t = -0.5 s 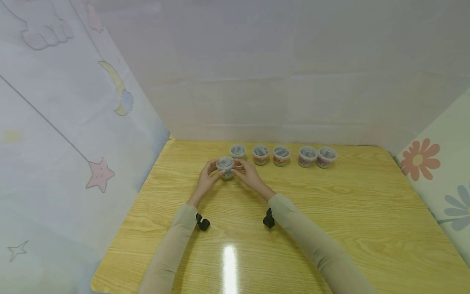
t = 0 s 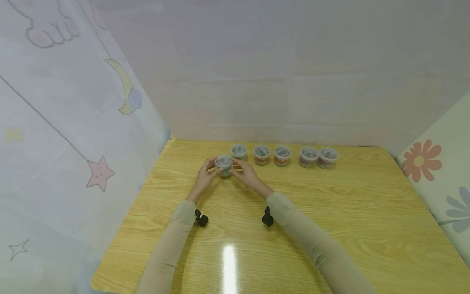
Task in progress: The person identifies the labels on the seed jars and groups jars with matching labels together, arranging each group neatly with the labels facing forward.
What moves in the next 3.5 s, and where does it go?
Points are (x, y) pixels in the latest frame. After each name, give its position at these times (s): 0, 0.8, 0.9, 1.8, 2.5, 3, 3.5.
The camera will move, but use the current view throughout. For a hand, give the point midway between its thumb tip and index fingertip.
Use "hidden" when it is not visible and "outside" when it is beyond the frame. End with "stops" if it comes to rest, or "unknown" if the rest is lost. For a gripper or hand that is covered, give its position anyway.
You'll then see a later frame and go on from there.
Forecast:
small seed jar with green label: (224, 166) (222, 163) (222, 162) (221, 159) (221, 156) stops
left hand: (224, 163) (222, 162) (222, 161) (221, 158) (221, 155) (221, 152) (222, 151)

